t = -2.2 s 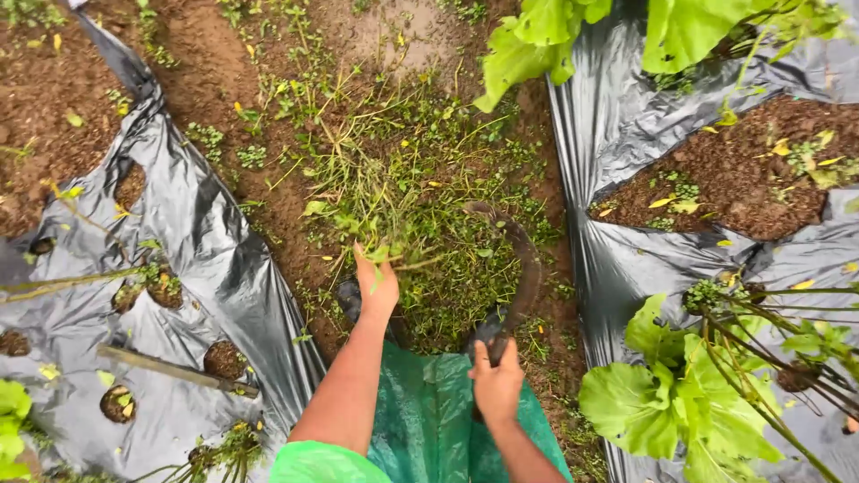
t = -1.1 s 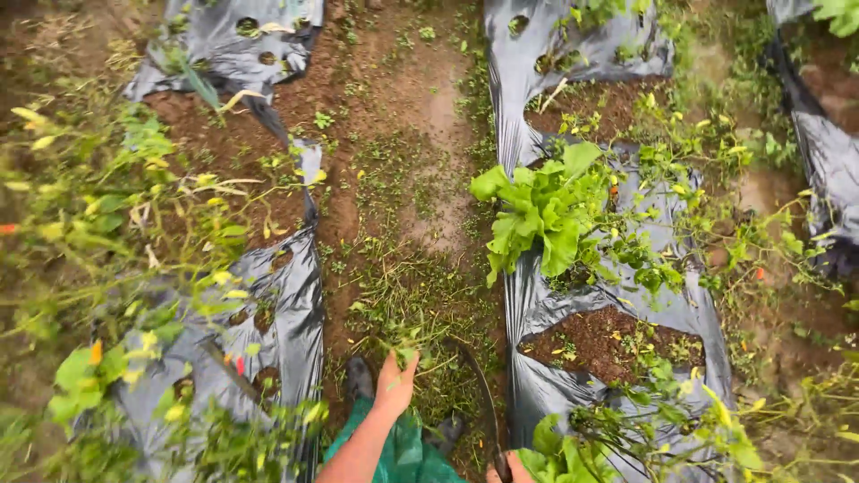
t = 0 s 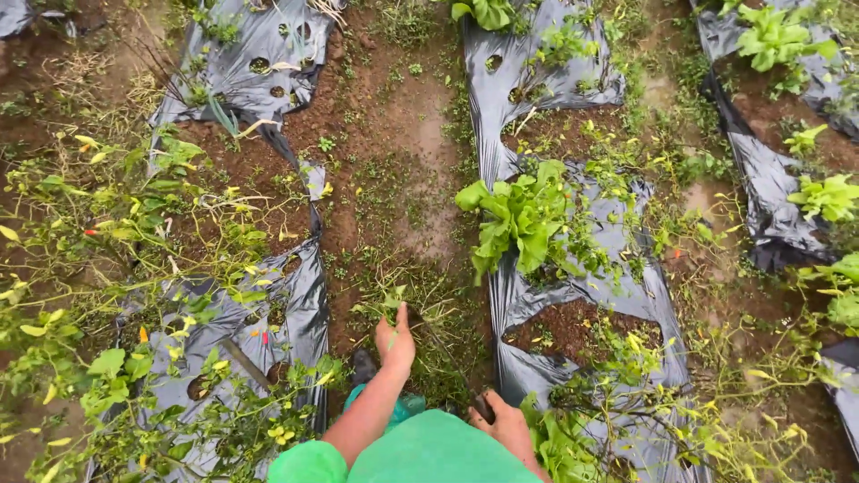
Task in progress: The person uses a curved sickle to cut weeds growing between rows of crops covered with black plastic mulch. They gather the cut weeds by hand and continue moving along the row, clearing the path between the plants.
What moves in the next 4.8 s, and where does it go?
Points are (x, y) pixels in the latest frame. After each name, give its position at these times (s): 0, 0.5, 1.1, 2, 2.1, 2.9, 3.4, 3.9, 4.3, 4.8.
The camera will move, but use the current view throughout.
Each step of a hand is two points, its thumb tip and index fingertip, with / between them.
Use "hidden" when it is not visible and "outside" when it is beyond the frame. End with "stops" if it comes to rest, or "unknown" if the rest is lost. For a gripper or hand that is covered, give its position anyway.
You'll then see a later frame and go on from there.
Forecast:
curved sickle: (458, 368) (480, 362) (472, 374) (500, 355) (515, 341) (448, 284) (490, 289) (470, 290) (474, 291) (450, 290)
bunch of green weeds: (392, 303) (429, 313) (420, 317) (401, 300) (405, 298) (427, 347) (422, 344) (412, 344) (409, 344) (435, 346)
left hand: (400, 304)/(383, 317) (413, 324)/(414, 337) (418, 324)/(411, 311) (407, 316)/(379, 299) (413, 317)/(389, 300) (440, 362)/(426, 338) (442, 343)/(421, 342) (426, 322)/(411, 322) (429, 343)/(407, 318) (445, 361)/(432, 313)
right hand: (471, 413)/(480, 406) (487, 403)/(492, 390) (486, 433)/(491, 423) (515, 414)/(526, 424) (508, 400)/(526, 408) (450, 350)/(456, 343) (451, 372)/(464, 369) (433, 373)/(436, 357) (443, 375)/(431, 356) (445, 365)/(441, 339)

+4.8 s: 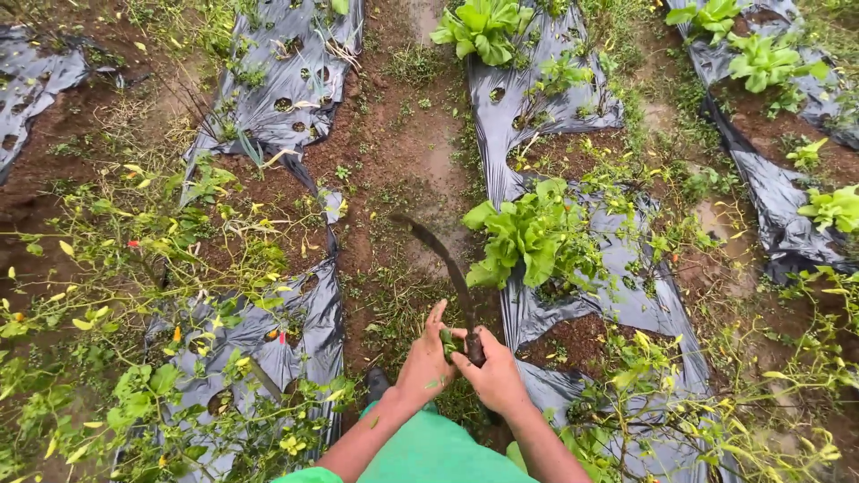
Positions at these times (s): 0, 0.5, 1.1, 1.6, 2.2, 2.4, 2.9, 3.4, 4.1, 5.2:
curved sickle: (459, 284) (454, 286) (457, 287) (462, 243) (405, 216) (401, 205) (402, 204) (426, 220) (411, 296) (405, 290)
bunch of green weeds: (446, 339) (450, 342) (457, 344) (428, 320) (395, 281) (391, 274) (393, 263) (371, 252) (366, 246) (372, 258)
left hand: (456, 354)/(442, 307) (458, 355)/(452, 315) (457, 368)/(451, 318) (436, 337)/(434, 313) (401, 302)/(398, 288) (401, 286)/(379, 267) (401, 276)/(394, 275) (388, 250)/(353, 249) (370, 256)/(366, 268) (375, 272)/(359, 266)
right hand: (456, 356)/(451, 332) (455, 362)/(460, 353) (462, 364)/(471, 362) (437, 323)/(448, 319) (395, 285)/(411, 281) (395, 275)/(398, 248) (412, 269)/(417, 267) (436, 262)/(439, 269) (440, 318)/(452, 323) (425, 307)/(437, 319)

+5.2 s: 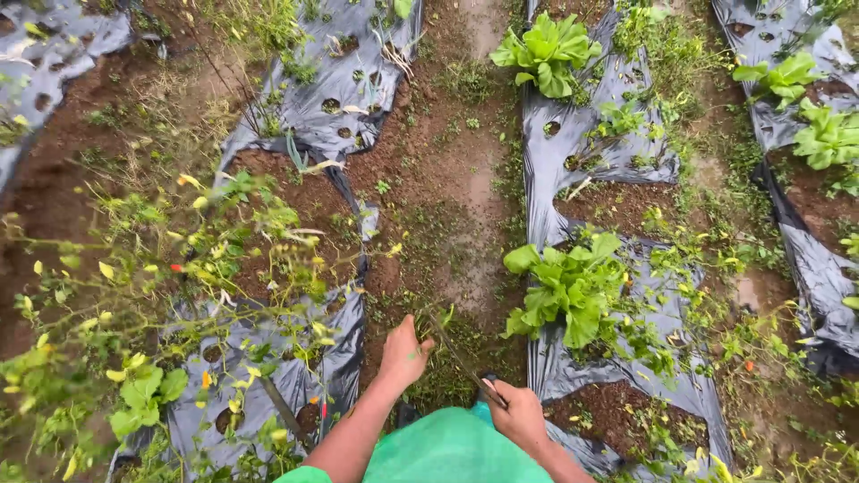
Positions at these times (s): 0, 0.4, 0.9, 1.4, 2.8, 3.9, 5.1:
curved sickle: (463, 365) (459, 368) (455, 363) (477, 357) (449, 363) (476, 342) (471, 361)
bunch of green weeds: (432, 323) (431, 328) (433, 332) (431, 325) (421, 338) (400, 318) (444, 326)
left hand: (434, 341)/(415, 329) (437, 345)/(416, 329) (437, 348)/(423, 341) (430, 343)/(407, 318) (424, 356)/(411, 350) (406, 313)/(388, 312) (461, 351)/(435, 329)
right hand: (484, 390)/(494, 405) (485, 395)/(499, 414) (477, 385)/(501, 409) (489, 380)/(515, 405) (460, 379)/(484, 406) (483, 378)/(507, 408) (476, 384)/(489, 405)

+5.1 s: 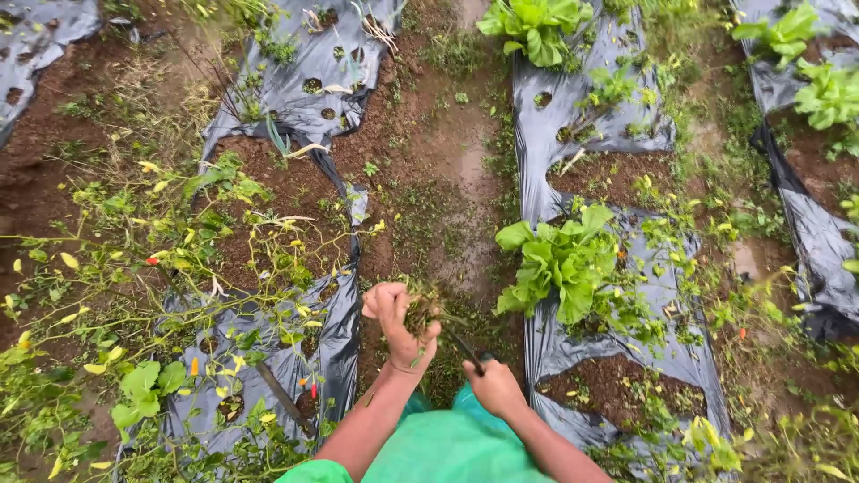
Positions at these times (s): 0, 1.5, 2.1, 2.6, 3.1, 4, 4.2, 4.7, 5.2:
curved sickle: (458, 341) (472, 337) (501, 331) (514, 332) (511, 338) (497, 332) (495, 332) (488, 334) (488, 332)
bunch of green weeds: (420, 307) (415, 306) (428, 321) (429, 323) (430, 324) (421, 306) (418, 304) (386, 285) (388, 290)
left hand: (436, 331)/(413, 310) (430, 324)/(408, 290) (443, 337)/(400, 298) (439, 347)/(420, 320) (445, 343)/(427, 324) (435, 324)/(418, 288) (428, 314)/(414, 284) (402, 296)/(409, 274) (400, 287)/(410, 279)
right hand: (463, 363)/(477, 384) (479, 366)/(490, 393) (478, 366)/(507, 400) (488, 374)/(518, 402) (487, 376)/(516, 407) (499, 363)/(519, 394) (497, 365)/(506, 392) (492, 370)/(515, 399) (495, 367)/(511, 397)

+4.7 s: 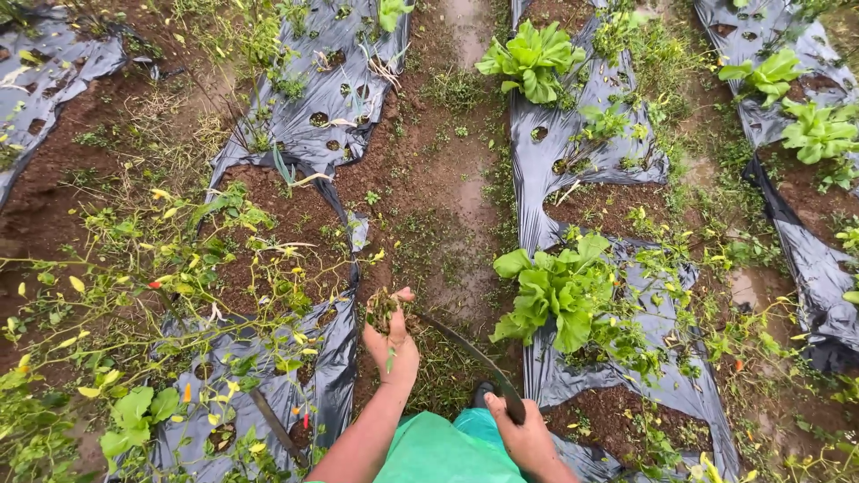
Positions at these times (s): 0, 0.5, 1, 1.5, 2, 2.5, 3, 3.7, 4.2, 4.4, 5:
curved sickle: (483, 360) (484, 357) (481, 356) (482, 356) (509, 337) (512, 320) (490, 326) (482, 324) (452, 326) (456, 322) (478, 329)
bunch of green weeds: (383, 309) (384, 313) (385, 313) (386, 311) (417, 327) (431, 344) (451, 350) (440, 353) (434, 359) (434, 358) (419, 336)
left hand: (399, 320)/(406, 298) (397, 311)/(406, 303) (395, 307)/(386, 295) (396, 311)/(412, 299) (437, 324)/(440, 335) (447, 344)/(439, 315) (459, 350)/(460, 316) (453, 354)/(439, 336) (443, 346)/(435, 366) (444, 344)/(436, 345) (418, 317)/(411, 317)
right hand: (487, 396)/(510, 427) (491, 394)/(507, 425) (488, 393)/(507, 425) (490, 391)/(509, 420) (497, 372)/(500, 400) (481, 364)/(484, 372) (462, 370)/(460, 348) (455, 378)/(451, 362) (443, 378)/(439, 356) (440, 376)/(445, 355) (492, 383)/(487, 397)

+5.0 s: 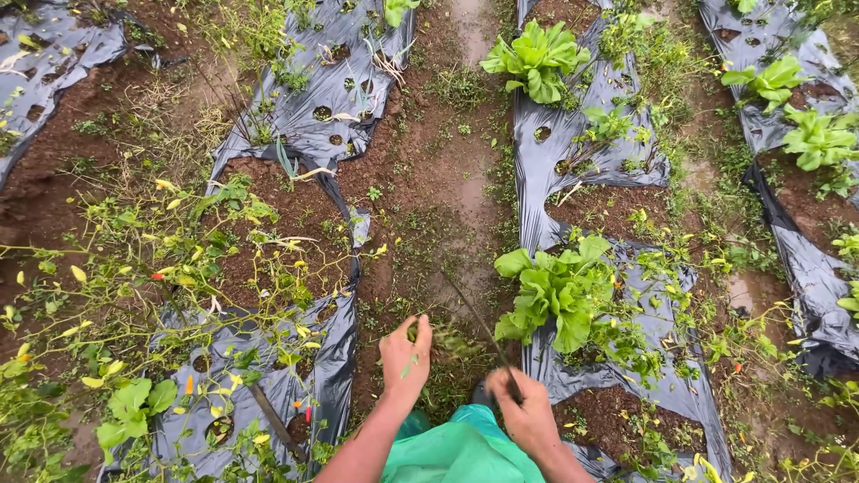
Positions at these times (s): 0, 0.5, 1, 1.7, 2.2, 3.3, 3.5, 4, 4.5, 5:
curved sickle: (485, 329) (466, 358) (457, 362) (458, 365) (474, 371) (489, 352) (485, 384) (492, 365) (460, 371) (465, 370)
bunch of green weeds: (424, 335) (410, 328) (410, 342) (400, 334) (412, 325) (437, 331) (443, 338) (432, 321) (432, 320) (417, 315)
left hand: (424, 316)/(416, 316) (408, 314)/(407, 332) (412, 331)/(410, 356) (394, 320)/(399, 344) (402, 314)/(406, 330) (433, 313)/(423, 330) (435, 326)/(431, 332) (413, 302)/(411, 322) (411, 300)/(411, 322) (396, 298)/(400, 319)
right hand: (497, 383)/(493, 397) (482, 392)/(506, 418) (465, 392)/(488, 415) (470, 401)/(491, 426) (484, 398)/(501, 424) (496, 401)/(511, 433) (489, 405)/(512, 438) (502, 405)/(523, 440) (469, 399)/(494, 428) (481, 409)/(498, 438)

